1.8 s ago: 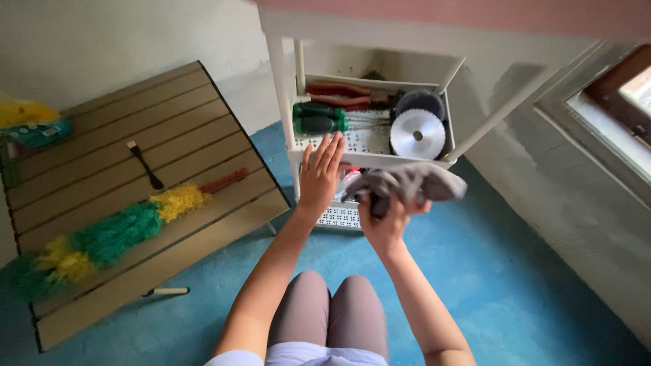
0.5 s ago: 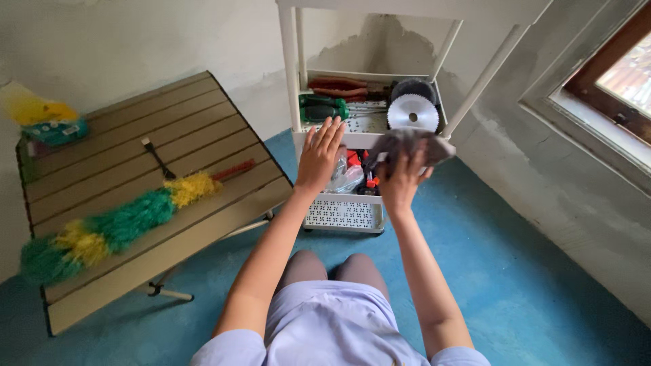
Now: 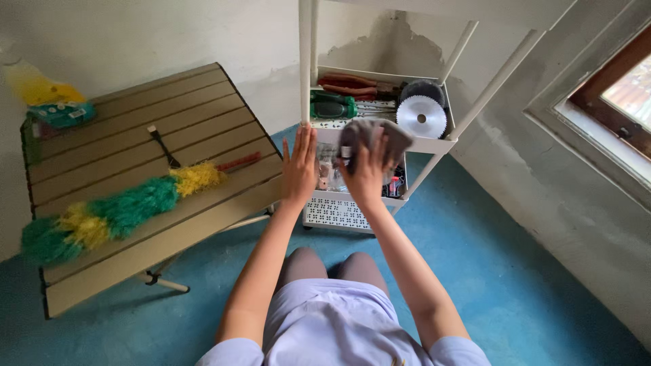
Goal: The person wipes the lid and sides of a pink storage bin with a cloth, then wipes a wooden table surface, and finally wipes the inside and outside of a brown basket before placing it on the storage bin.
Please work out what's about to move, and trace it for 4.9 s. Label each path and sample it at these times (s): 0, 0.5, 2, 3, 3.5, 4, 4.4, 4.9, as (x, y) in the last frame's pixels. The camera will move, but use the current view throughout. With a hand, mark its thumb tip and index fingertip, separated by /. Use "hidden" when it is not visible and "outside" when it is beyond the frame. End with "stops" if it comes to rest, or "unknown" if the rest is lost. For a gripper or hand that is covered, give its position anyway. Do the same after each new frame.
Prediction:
grey cleaning cloth: (373, 141) (342, 138) (386, 142) (371, 136) (412, 139) (499, 113) (507, 68) (489, 88)
left hand: (315, 156)/(313, 129) (315, 159)/(307, 134) (326, 150)/(326, 125) (324, 150)/(324, 126) (326, 148)/(323, 122) (409, 132)/(413, 106) (463, 121)/(468, 93) (435, 132)/(439, 109)
right hand: (339, 161)/(362, 137) (334, 166)/(332, 144) (353, 158)/(376, 138) (359, 155)/(358, 139) (406, 163)/(402, 144) (503, 116)/(532, 98) (516, 55)/(543, 35) (493, 83)/(512, 70)

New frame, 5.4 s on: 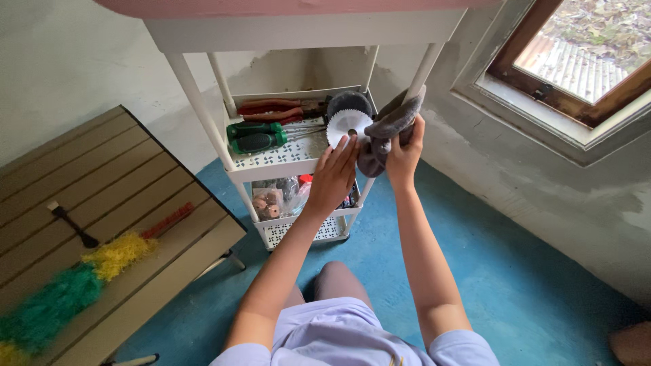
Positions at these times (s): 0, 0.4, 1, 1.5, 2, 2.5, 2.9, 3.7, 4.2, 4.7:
grey cleaning cloth: (390, 130) (388, 135) (392, 144) (375, 165) (307, 168) (242, 178) (198, 165) (186, 88) (212, 138) (220, 169)
left hand: (355, 166)/(357, 143) (352, 171)/(356, 146) (346, 178)/(350, 151) (335, 197)/(335, 170) (303, 218)/(302, 203) (267, 196)/(228, 180) (207, 173)/(193, 159) (191, 85)/(170, 71) (217, 140)/(203, 132) (227, 181)/(209, 172)
right hand: (393, 126)/(406, 112) (390, 136)/(405, 122) (400, 151)/(407, 140) (382, 166)/(393, 152) (310, 182)/(321, 162) (274, 185)/(255, 173) (229, 178)/(219, 154) (268, 173)/(262, 162) (273, 179)/(261, 167) (278, 181)/(261, 164)

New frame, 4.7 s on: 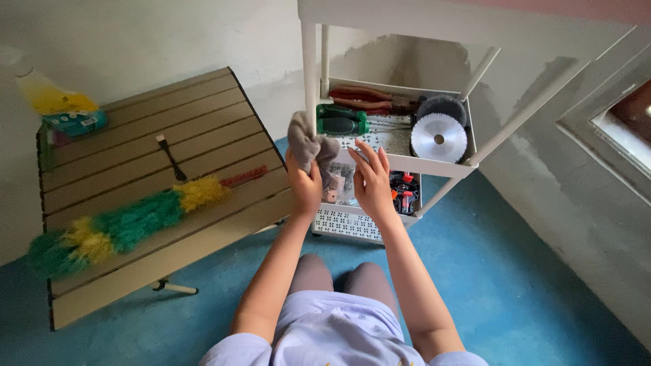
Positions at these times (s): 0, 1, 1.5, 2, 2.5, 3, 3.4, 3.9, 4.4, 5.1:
grey cleaning cloth: (310, 145) (314, 181) (317, 191) (339, 207) (343, 201) (398, 215) (444, 181) (425, 194) (414, 206) (398, 215)
left hand: (313, 158)/(300, 145) (324, 187)/(309, 186) (325, 198)/(313, 196) (328, 204)/(337, 213) (334, 214)/(330, 209) (357, 213)/(357, 204) (367, 212)/(368, 199) (362, 216)/(365, 201) (364, 217)/(365, 200) (375, 214)/(370, 200)
right hand: (359, 169)/(350, 150) (358, 171)/(349, 150) (369, 197)/(367, 182) (337, 214)/(350, 193) (348, 211)/(346, 197) (407, 217)/(419, 205) (440, 176)/(471, 176) (422, 187)/(443, 189) (413, 199)/(434, 199) (401, 207)/(418, 208)

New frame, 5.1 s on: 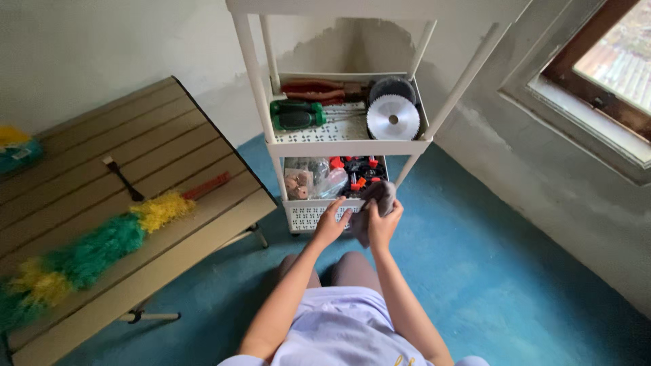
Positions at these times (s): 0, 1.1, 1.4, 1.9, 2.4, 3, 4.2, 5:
grey cleaning cloth: (372, 208) (327, 208) (338, 204) (355, 201) (360, 206) (272, 239) (120, 281) (118, 274)
left hand: (350, 211)/(343, 198) (310, 185)/(309, 173) (320, 194)/(306, 170) (330, 185)/(331, 194) (338, 193)/(335, 191) (245, 226)/(248, 230) (97, 261)/(80, 270) (118, 167)/(125, 181)
right hand: (374, 201)/(390, 199) (339, 210)/(347, 177) (346, 197)/(355, 175) (369, 187)/(369, 178) (374, 188)/(372, 184) (280, 212)/(288, 191) (141, 242)/(149, 233) (139, 168)/(145, 168)

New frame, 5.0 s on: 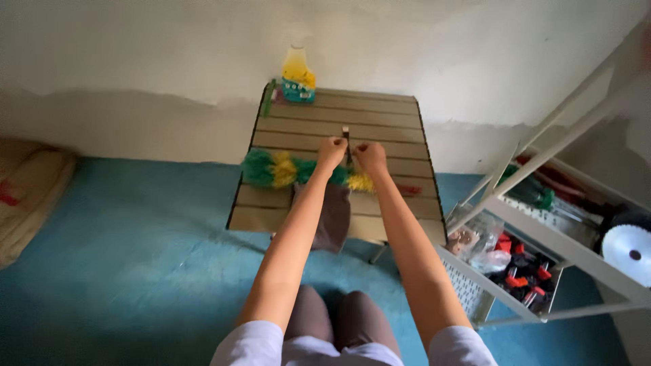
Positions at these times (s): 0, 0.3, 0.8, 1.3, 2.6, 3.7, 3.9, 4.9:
grey cleaning cloth: (330, 216) (330, 216) (330, 216) (330, 216) (330, 216) (330, 216) (330, 216) (311, 198)
small black brush: (347, 145) (347, 151) (339, 138) (329, 125) (320, 102) stops
green and yellow duster: (328, 174) (328, 174) (328, 174) (328, 174) (321, 168) (342, 116) (341, 117) (336, 102)
left hand: (345, 139)/(340, 150) (344, 140)/(337, 143) (335, 130)/(338, 137) (322, 118)/(326, 116) (306, 167)/(304, 158) (330, 118)/(328, 112) (332, 121)/(329, 109) (285, 180)/(280, 170)
right hand: (355, 148)/(355, 150) (347, 151)/(357, 150) (333, 139)/(345, 149) (327, 125)/(333, 134) (348, 181)/(346, 170) (370, 124)/(371, 117) (365, 122)/(366, 113) (282, 200)/(304, 181)

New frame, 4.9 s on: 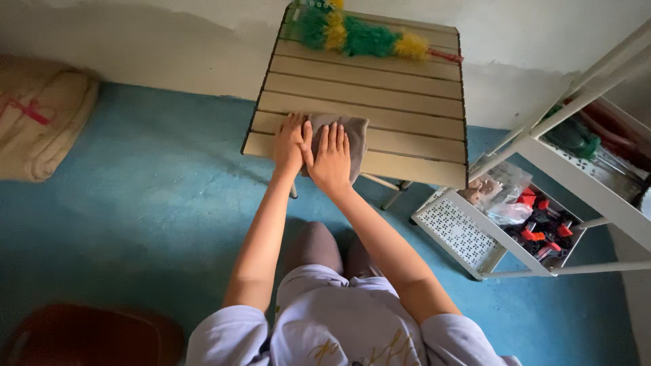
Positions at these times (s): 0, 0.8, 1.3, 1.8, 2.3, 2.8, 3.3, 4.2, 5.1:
grey cleaning cloth: (337, 145) (446, 160) (385, 140) (434, 127) (398, 115) (420, 78) (346, 77) (418, 129) (340, 74)
left hand: (308, 126)/(303, 115) (351, 141)/(348, 123) (348, 139)/(345, 123) (350, 128)/(345, 111) (349, 121)/(342, 106) (326, 116)/(319, 101) (312, 120)/(308, 106) (303, 123)/(296, 108) (301, 126)/(292, 108)
right hand: (304, 147)/(328, 127) (419, 156)/(443, 138) (359, 143)/(376, 119) (408, 128)/(427, 109) (373, 134)/(389, 109) (396, 88)/(418, 72) (328, 95)/(345, 74) (393, 135)/(415, 114) (318, 73)/(337, 57)

